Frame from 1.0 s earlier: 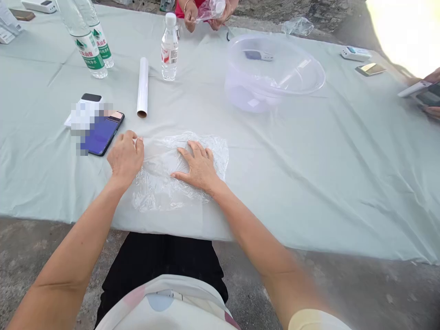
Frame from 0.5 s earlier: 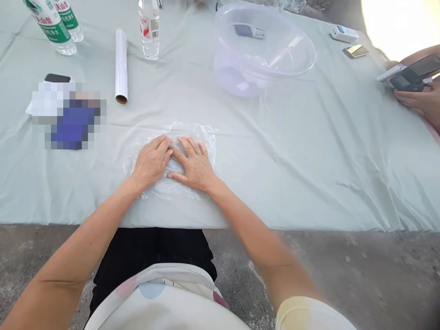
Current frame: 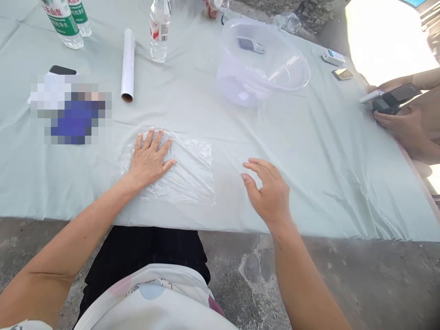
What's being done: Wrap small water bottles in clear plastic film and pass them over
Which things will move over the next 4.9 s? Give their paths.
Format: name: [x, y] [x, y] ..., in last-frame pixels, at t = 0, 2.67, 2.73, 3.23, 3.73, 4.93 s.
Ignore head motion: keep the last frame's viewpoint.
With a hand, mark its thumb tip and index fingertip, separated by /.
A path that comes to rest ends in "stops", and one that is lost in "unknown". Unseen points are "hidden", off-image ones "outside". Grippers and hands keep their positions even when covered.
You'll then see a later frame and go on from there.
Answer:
small water bottle with red label: [159, 29] [209, 117] [186, 124] [56, 149] [199, 157] [186, 178]
sheet of clear plastic film: [172, 168] [192, 165] [189, 166] [162, 149] [169, 155] [177, 166]
left hand: [174, 160]/[170, 140] [210, 134]/[207, 113] [189, 137]/[188, 119] [57, 151]/[58, 138] [200, 158]/[193, 155] [186, 187]/[181, 175]
right hand: [236, 177]/[233, 168] [176, 136]/[184, 123] [180, 147]/[188, 125] [183, 154]/[192, 135] [182, 154]/[183, 135] [173, 115]/[168, 117]

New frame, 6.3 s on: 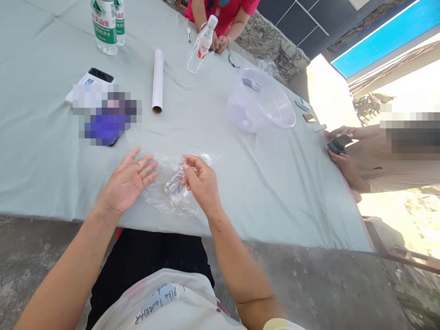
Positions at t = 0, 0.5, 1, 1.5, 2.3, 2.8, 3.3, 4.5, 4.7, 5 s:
small water bottle with red label: [179, 181] [179, 181] [186, 166] [185, 168] [198, 169] [199, 170] [204, 169] [190, 170] [188, 172] [185, 173]
sheet of clear plastic film: [172, 183] [163, 178] [149, 173] [170, 165] [179, 167] [182, 170] [185, 182] [167, 181] [166, 180] [163, 184]
left hand: [144, 160]/[138, 145] [170, 153]/[170, 149] [152, 118]/[151, 122] [172, 142]/[164, 146] [165, 143]/[153, 147] [191, 182]/[191, 174] [155, 215]/[157, 216] [156, 198]/[147, 185] [162, 188]/[145, 177] [158, 209]/[149, 173]
right hand: [184, 166]/[180, 160] [172, 166]/[172, 175] [161, 179]/[161, 185] [164, 199]/[165, 192] [207, 192]/[196, 190] [211, 191]/[200, 189] [220, 181]/[220, 165] [191, 189]/[200, 169] [189, 191]/[197, 171] [186, 195]/[190, 174]

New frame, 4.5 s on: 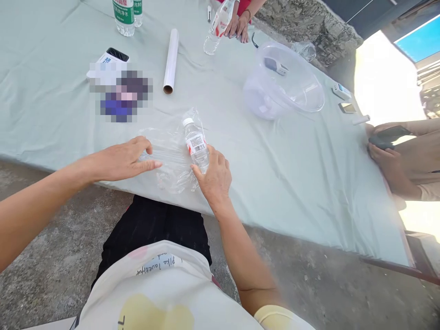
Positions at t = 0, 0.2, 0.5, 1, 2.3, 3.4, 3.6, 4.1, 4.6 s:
small water bottle with red label: [196, 147] [193, 149] [190, 149] [187, 152] [184, 154] [174, 168] [168, 169] [165, 180] [153, 177]
sheet of clear plastic film: [172, 154] [171, 155] [169, 159] [166, 167] [170, 161] [174, 174] [169, 173] [169, 182] [156, 175]
left hand: [160, 165]/[153, 157] [166, 159]/[153, 150] [163, 181]/[156, 148] [159, 184]/[146, 144] [154, 132]/[148, 136] [141, 143]/[157, 139] [124, 137]/[146, 133] [139, 176]/[149, 172] unknown
right hand: [196, 166]/[206, 147] [193, 167]/[202, 149] [189, 171]/[196, 151] [193, 169]/[191, 154] [181, 186]/[185, 161] [167, 215]/[165, 196] [160, 226]/[158, 204] [178, 184]/[177, 172] [143, 204]/[158, 171]

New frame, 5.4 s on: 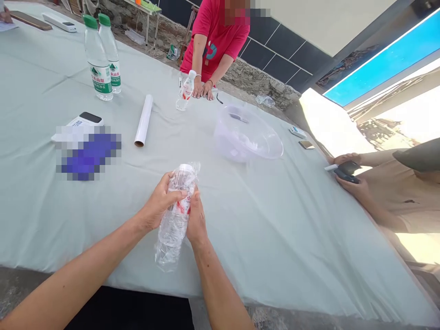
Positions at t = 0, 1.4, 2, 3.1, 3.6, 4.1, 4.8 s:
small water bottle with red label: [176, 215] [199, 130] [204, 80] stops
sheet of clear plastic film: [176, 217] [195, 128] [204, 79] stops
small water bottle with red label: [186, 91] [186, 91] [186, 91] [186, 91] [188, 89] [183, 120] [167, 165]
left hand: [188, 192]/[184, 176] [164, 180]/[163, 170] [168, 190]/[173, 188] [172, 193]/[176, 196] [169, 192]/[175, 195] [164, 183]/[163, 168] [166, 183]/[157, 162]
right hand: [197, 188]/[181, 175] [191, 135]/[198, 128] [202, 215]/[199, 214] [206, 194]/[201, 189] [178, 100]/[193, 98] [171, 131]/[180, 124] [249, 131]/[248, 129]

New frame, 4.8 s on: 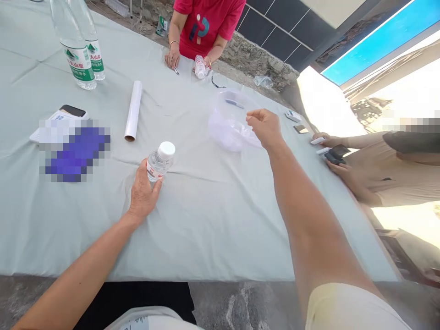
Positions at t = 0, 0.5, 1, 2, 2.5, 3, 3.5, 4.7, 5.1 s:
sheet of clear plastic film: hidden [233, 141] [240, 132] [184, 199] [185, 201] [190, 198] [190, 199] [190, 201] [187, 197]
left hand: [160, 179]/[149, 159] [160, 179]/[150, 160] [154, 178]/[143, 156] [179, 201]/[181, 198] [182, 202]/[181, 197] [180, 197]/[170, 202] [184, 204]/[175, 198] stops
right hand: [243, 120]/[242, 118] [222, 137]/[229, 139] [234, 133]/[236, 139] [188, 199]/[189, 196] [190, 200]/[192, 197] [213, 197]/[204, 186] [199, 195]/[197, 196] [208, 190]/[207, 190] [200, 194]/[193, 197]

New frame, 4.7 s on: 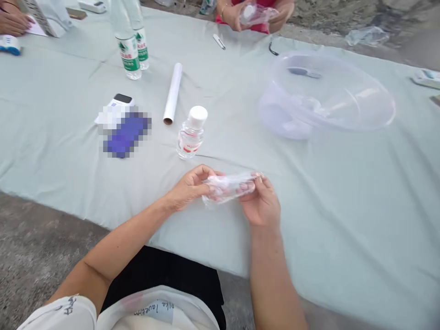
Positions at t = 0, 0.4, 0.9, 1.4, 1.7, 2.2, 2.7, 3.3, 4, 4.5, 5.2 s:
sheet of clear plastic film: [229, 187] [225, 182] [239, 195] [222, 190] [229, 203] [217, 213] [201, 208] [220, 197] [223, 203] [237, 202] [237, 203]
left hand: [222, 189]/[212, 183] [222, 188]/[212, 179] [238, 188]/[229, 196] [191, 177]/[187, 180] [192, 182]/[198, 175] [208, 193]/[194, 163] [201, 205]/[199, 182] [184, 192]/[177, 191] [191, 188]/[189, 182] [234, 216]/[243, 223] [232, 229]/[242, 215]
right hand: [254, 178]/[252, 178] [242, 180]/[232, 184] [250, 183]/[243, 186] [272, 186]/[260, 186] [264, 211]/[250, 206] [321, 248]/[305, 235] [226, 199]/[224, 205] [269, 202]/[264, 205] [272, 206]/[268, 205] [285, 216]/[280, 217] [228, 150]/[234, 153]

